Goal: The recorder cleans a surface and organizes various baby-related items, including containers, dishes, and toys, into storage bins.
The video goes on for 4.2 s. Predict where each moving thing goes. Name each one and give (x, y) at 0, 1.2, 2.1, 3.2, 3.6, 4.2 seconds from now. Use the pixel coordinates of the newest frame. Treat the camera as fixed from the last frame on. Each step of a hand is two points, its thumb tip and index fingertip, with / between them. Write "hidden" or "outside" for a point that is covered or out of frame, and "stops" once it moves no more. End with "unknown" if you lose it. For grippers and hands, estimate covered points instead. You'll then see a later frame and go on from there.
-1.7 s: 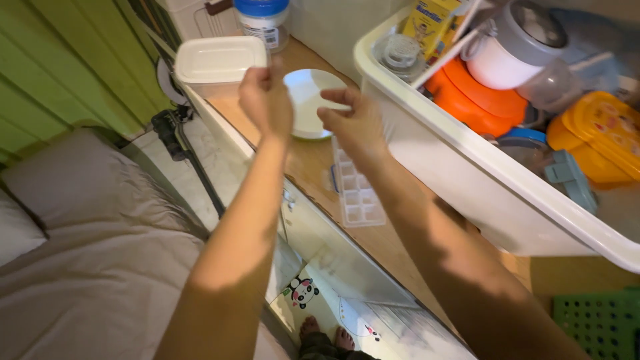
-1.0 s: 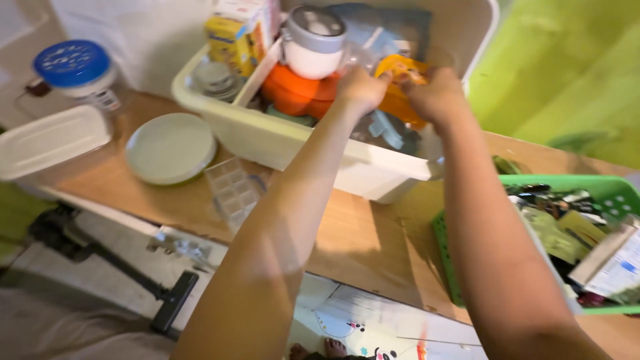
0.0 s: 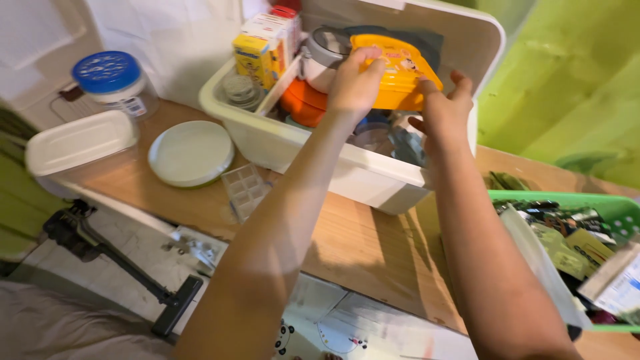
yellow cartoon lunch box: (397, 73) (183, 151) stops
white food jar with grey lid: (324, 58) (324, 58) (334, 58) (144, 77) (116, 78) (163, 85)
left hand: (382, 62)/(379, 54) (211, 95)/(168, 78) (330, 49)/(309, 60) (93, 86)/(111, 111) (96, 97)/(91, 111) (152, 94)/(152, 112)
right hand: (425, 82)/(451, 73) (258, 73)/(252, 74) (344, 53)/(346, 67) (175, 100)/(198, 70) (125, 99)/(136, 78) (154, 94)/(165, 93)

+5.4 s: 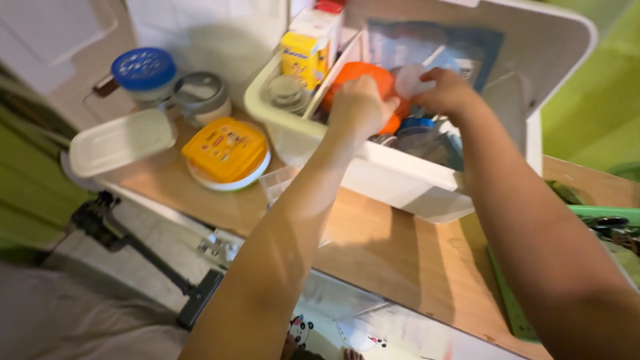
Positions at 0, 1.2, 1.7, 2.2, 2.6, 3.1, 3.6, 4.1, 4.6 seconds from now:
orange paw-shaped divided plate: (360, 92) (419, 95) (382, 62) (130, 72) (72, 132) (118, 129) (97, 139) stops
large blue panda pouch with QR code: (440, 48) (440, 48) (440, 48) (440, 48) (440, 48) (440, 48) (440, 48) (440, 48) (414, 65)
small blue panda pouch: (445, 62) (445, 62) hidden hidden hidden hidden hidden hidden (435, 88)
left hand: (399, 96)/(377, 87) (409, 84)/(397, 79) (354, 91)/(327, 43) (97, 112)/(118, 106) outside/(8, 138) (61, 141)/(48, 148) (140, 100)/(72, 95) (367, 75)/(356, 60) (426, 80)/(405, 79)
right hand: (410, 98)/(423, 77) (430, 81)/(430, 91) (423, 63)/(409, 67) (171, 88)/(128, 59) (106, 121)/(57, 107) (152, 140)/(125, 118) (169, 118)/(163, 106) (385, 81)/(392, 56) (443, 103)/(456, 64)

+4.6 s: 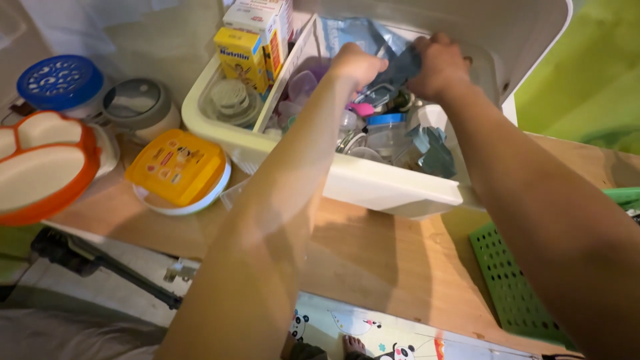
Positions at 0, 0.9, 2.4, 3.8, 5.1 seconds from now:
large blue panda pouch with QR code: (370, 48) (366, 39) outside (91, 116) (91, 116)
small blue panda pouch: (400, 68) (426, 61) outside (113, 92) (113, 92)
small container with blue-grey clip lid: (432, 152) (432, 152) (432, 152) (432, 152) (401, 153)
left hand: (389, 60)/(367, 61) (386, 73)/(371, 70) outside (83, 46)/(100, 34) (350, 171)/(367, 132)
right hand: (410, 83)/(420, 39) (427, 44)/(431, 36) outside (104, 89)/(88, 66) (387, 176)/(384, 127)

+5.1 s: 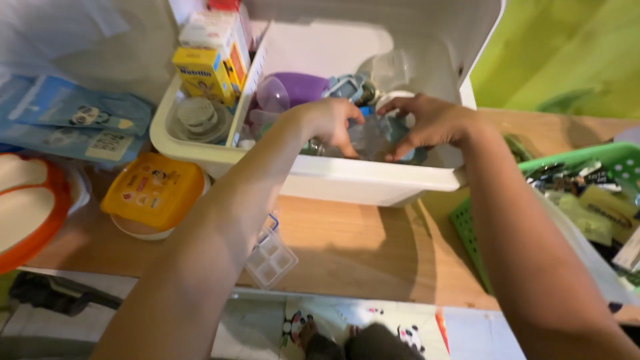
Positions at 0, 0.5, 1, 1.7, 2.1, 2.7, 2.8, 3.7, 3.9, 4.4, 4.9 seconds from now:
small container with blue-grey clip lid: (398, 138) (408, 107) (416, 109) (412, 123) (398, 127) (406, 141) stops
green plastic basket of packets: (575, 220) (575, 220) (575, 220) (575, 220) (575, 220) (616, 225) (630, 224) (577, 244) (559, 210) (554, 153) (594, 147)
translucent white plastic packet: (590, 255) (590, 255) (590, 255) (590, 255) (590, 255) (590, 255) (590, 255) outside outside outside outside
clear round lidded cup with handle: (315, 147) (315, 147) (356, 155) (345, 126) (350, 138) (341, 148) stops
left hand: (354, 164)/(363, 123) (357, 158)/(356, 110) (352, 164)/(349, 138) (350, 124)/(346, 116) (368, 151)/(352, 120) (535, 232)/(552, 229) (535, 238)/(553, 223) (591, 335)/(580, 333) (594, 312)/(593, 311) (598, 223)/(596, 222) (619, 209)/(625, 204)
right hand: (393, 162)/(380, 115) (407, 114)/(412, 70) (405, 126)/(425, 97) (401, 125)/(424, 104) (385, 161)/(413, 129) outside outside (631, 243)/outside (596, 194)/(616, 176) outside/(630, 179) outside

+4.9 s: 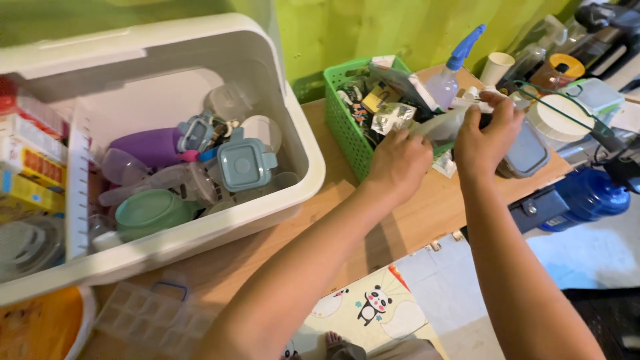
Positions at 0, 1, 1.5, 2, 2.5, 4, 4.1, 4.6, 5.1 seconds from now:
small container with blue-grey clip lid: (244, 164) (240, 171) (232, 120) (381, 154) (364, 197) (360, 174) (360, 174) (318, 211) (318, 211)
translucent white plastic packet: (442, 125) (371, 153) stops
left hand: (415, 155)/(418, 149) (197, 193)/(175, 167) (188, 109)/(219, 120) (391, 180)/(358, 166) (354, 211)/(345, 212) (351, 179)/(348, 188) (350, 178)/(348, 182) (363, 242)/(349, 229) (198, 155)/(198, 148)
right hand: (478, 112)/(484, 101) (229, 172)/(239, 139) (246, 94)/(246, 105) (397, 127)/(384, 131) (381, 181)/(375, 193) (375, 149)/(383, 169) (376, 156)/(378, 170) (357, 117)/(354, 130) (251, 162)/(235, 131)

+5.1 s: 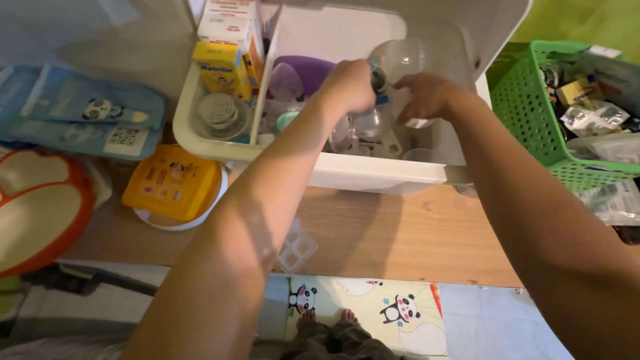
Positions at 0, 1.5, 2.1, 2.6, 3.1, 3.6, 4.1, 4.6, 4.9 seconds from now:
clear round lidded cup with handle: (340, 133) (338, 94) (355, 72) (386, 62) (388, 59) (398, 61) (515, 79) (531, 177) (537, 215)
clear oblong spoon case: (285, 106) hidden hidden hidden (331, 95) (339, 60) (430, 88) (562, 185) (508, 217)
clear jar with blue lid: (371, 117) (392, 90) (374, 116) stops
left hand: (363, 93)/(362, 87) (320, 84)/(317, 89) (349, 74)/(362, 81) (321, 129)/(312, 105) (330, 87)/(324, 84) (307, 13)/(315, 31) (435, 64)/(441, 64) (548, 202)/(540, 143) (504, 226)/(504, 183)
right hand: (401, 118)/(396, 84) (385, 74)/(405, 56) (352, 110)/(365, 33) (405, 63)/(414, 55) (403, 69)/(409, 51) (418, 56)/(419, 53) (538, 71)/(527, 77) (574, 177)/(559, 178) (561, 215)/(561, 217)

